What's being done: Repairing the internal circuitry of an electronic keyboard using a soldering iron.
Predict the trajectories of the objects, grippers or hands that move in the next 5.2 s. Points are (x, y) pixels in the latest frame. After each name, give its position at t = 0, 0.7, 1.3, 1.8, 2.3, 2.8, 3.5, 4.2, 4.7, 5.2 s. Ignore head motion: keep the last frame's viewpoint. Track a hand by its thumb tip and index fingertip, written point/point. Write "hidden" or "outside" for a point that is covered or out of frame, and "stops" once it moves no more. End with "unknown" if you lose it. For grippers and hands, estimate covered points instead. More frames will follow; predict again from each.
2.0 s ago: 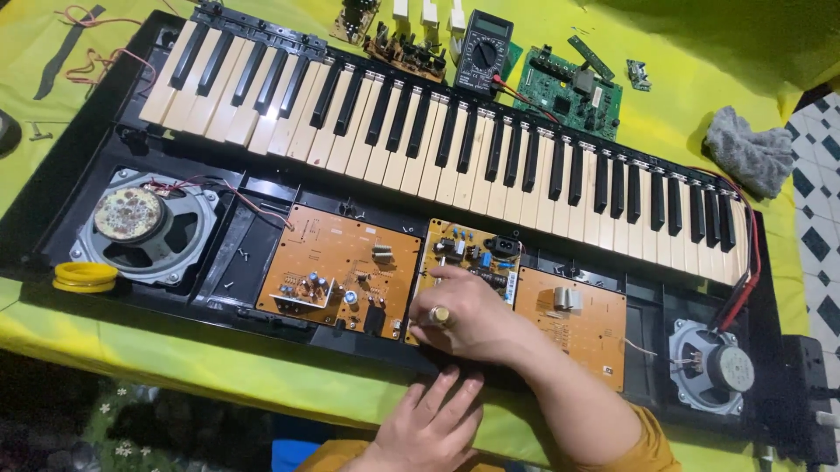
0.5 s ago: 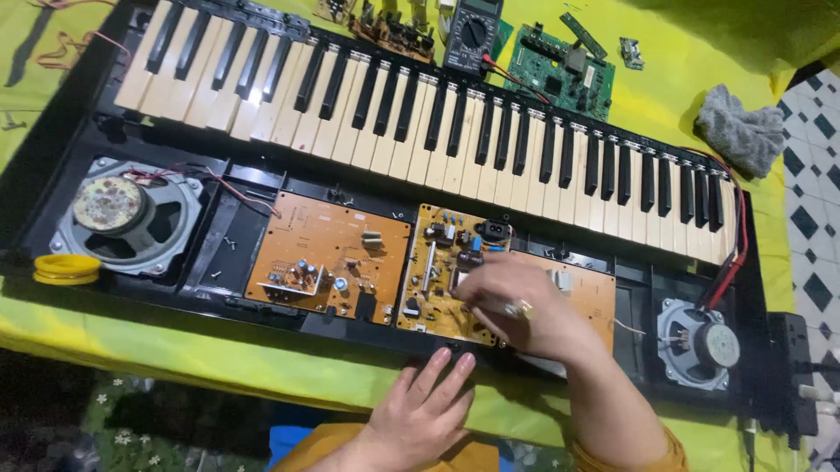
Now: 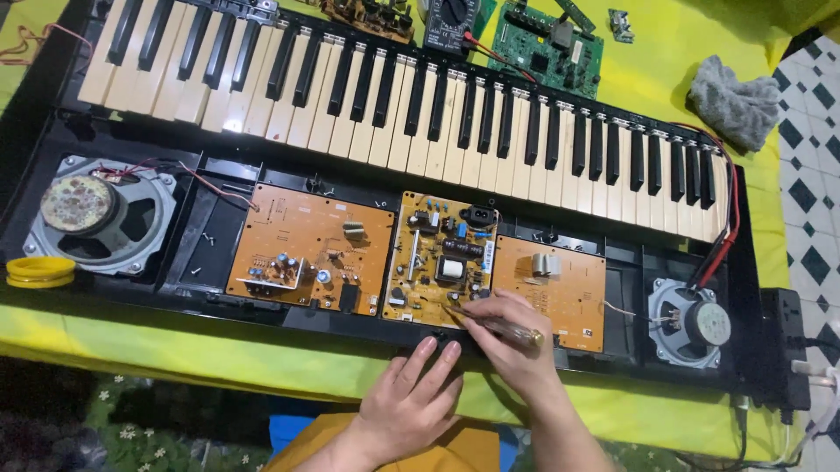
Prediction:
clear-handled tester screwdriver: (496, 325) (496, 324) (492, 322) (484, 325) (484, 323) (504, 323) (498, 318) (502, 316) (503, 314) (513, 311)
right hand: (462, 323)/(464, 310) (460, 324)/(463, 317) (462, 320)/(463, 311) (459, 325)/(457, 314) (459, 324)/(459, 313) (472, 316)/(475, 313) (465, 315)/(469, 305) (468, 313)/(473, 307) (471, 311)/(474, 302) (480, 304)/(481, 299)

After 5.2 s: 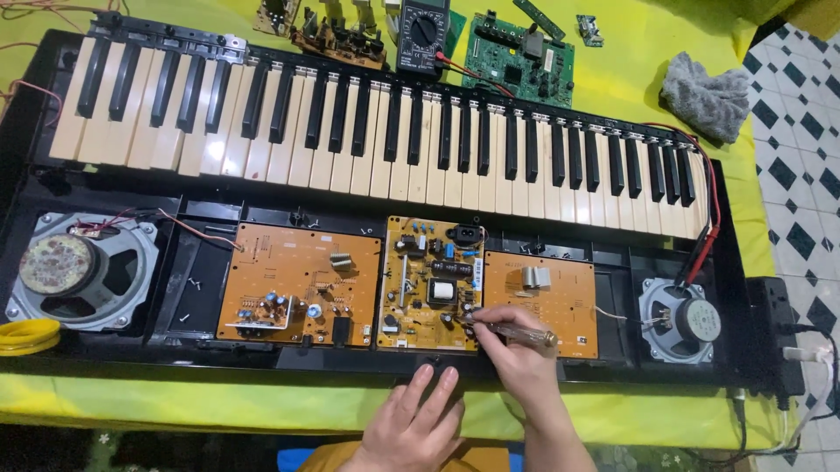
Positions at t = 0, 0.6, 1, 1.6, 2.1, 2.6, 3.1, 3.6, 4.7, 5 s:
right hand: (475, 326)/(475, 320) (473, 329)/(476, 321) (472, 329)/(475, 327) (480, 330)/(478, 333) (475, 333)/(474, 329) (476, 333)/(474, 325) (488, 331)/(486, 323) (489, 330)/(490, 325) (494, 323)/(500, 320) (486, 321)/(494, 315)

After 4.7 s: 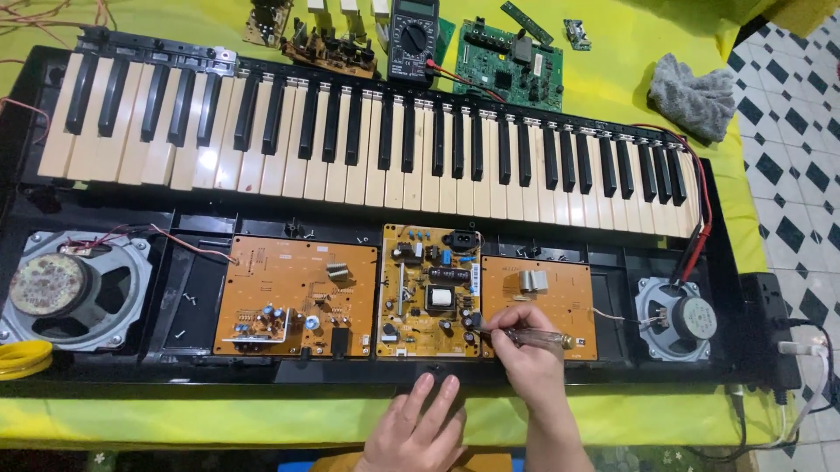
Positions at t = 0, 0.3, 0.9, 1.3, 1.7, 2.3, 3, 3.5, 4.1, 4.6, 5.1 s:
clear-handled tester screwdriver: (522, 336) (516, 335) (520, 335) (518, 323) (509, 317) (514, 322) (517, 328) (523, 328) (522, 329) (523, 333) (522, 324)
right hand: (493, 328)/(499, 325) (484, 326)/(492, 321) (488, 325)/(494, 326) (490, 324)/(501, 313) (486, 324)/(493, 306) (489, 323)/(497, 310) (487, 327)/(495, 315) (492, 325)/(501, 316) (490, 328)/(497, 319) (491, 328)/(497, 322) (488, 325)/(499, 315)

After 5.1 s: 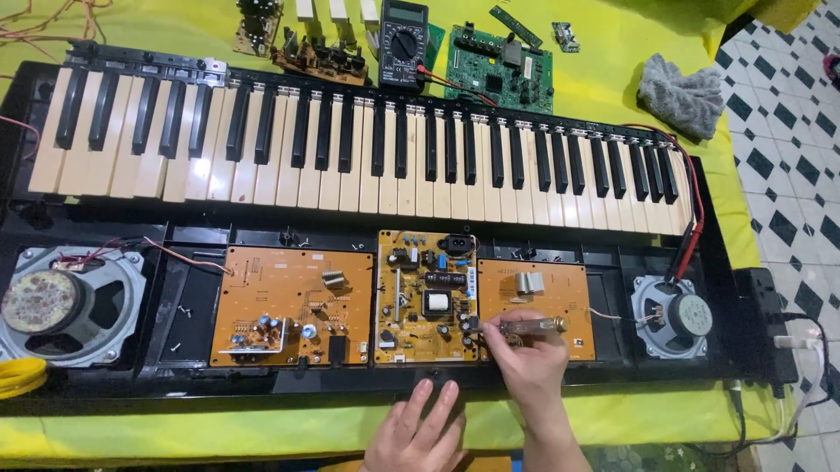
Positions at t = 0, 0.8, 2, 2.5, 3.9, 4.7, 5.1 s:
clear-handled tester screwdriver: (520, 326) (528, 324) (519, 328) (501, 317) (506, 317) (519, 312) (518, 295)
left hand: (472, 440)/(465, 419) (471, 436)/(464, 417) (470, 437)/(465, 418) (460, 418)/(466, 415) (472, 443)/(461, 421) stops
right hand: (486, 329)/(496, 318) (494, 322)/(504, 316) (490, 323)/(497, 313) (466, 315)/(473, 305) (473, 315)/(481, 309) (491, 314)/(508, 292) (495, 300)/(495, 288)

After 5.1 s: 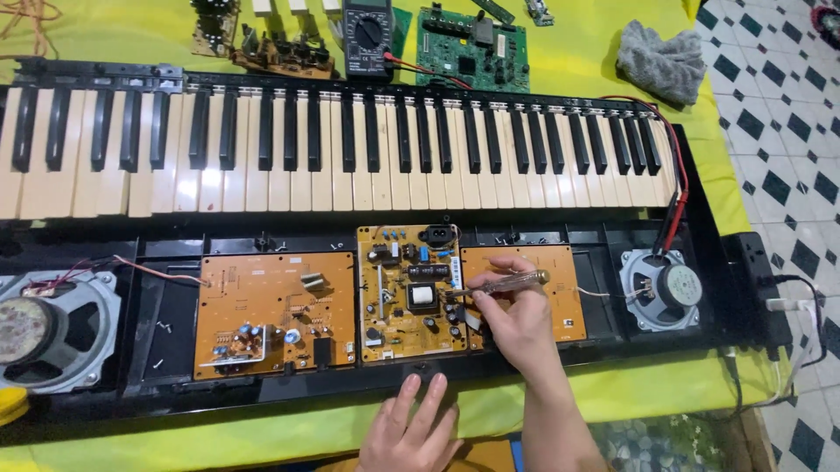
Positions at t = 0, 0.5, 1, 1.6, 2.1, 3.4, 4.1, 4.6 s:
clear-handled tester screwdriver: (501, 285) (510, 287) (493, 286) (495, 291) (501, 295) (489, 257) (495, 245) (504, 244)
right hand: (479, 291)/(478, 279) (486, 291)/(496, 280) (472, 294)/(476, 281) (468, 295)/(472, 281) (465, 294)/(476, 284) (462, 263)/(466, 255) (470, 253)/(472, 241) (474, 247)/(477, 238)

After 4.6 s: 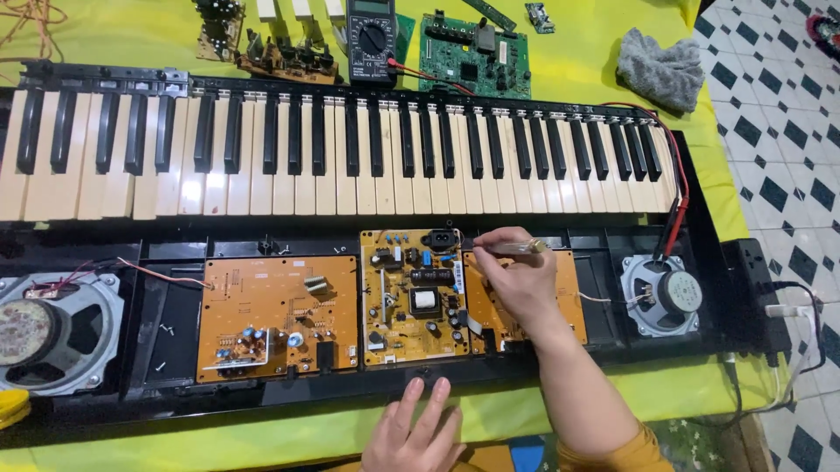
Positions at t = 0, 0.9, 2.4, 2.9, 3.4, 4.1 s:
clear-handled tester screwdriver: (503, 248) (484, 252) (485, 266) (476, 240) (475, 235) (451, 225)
left hand: (469, 436)/(458, 417) (470, 441)/(458, 415) (467, 436)/(458, 416) (466, 428)/(460, 416) (469, 437)/(459, 412) (452, 414)/(461, 409)
right hand: (473, 251)/(476, 242) (456, 258)/(455, 249) (455, 268)/(456, 261) (442, 253)/(448, 244) (444, 244)/(448, 245) (423, 231)/(429, 227)

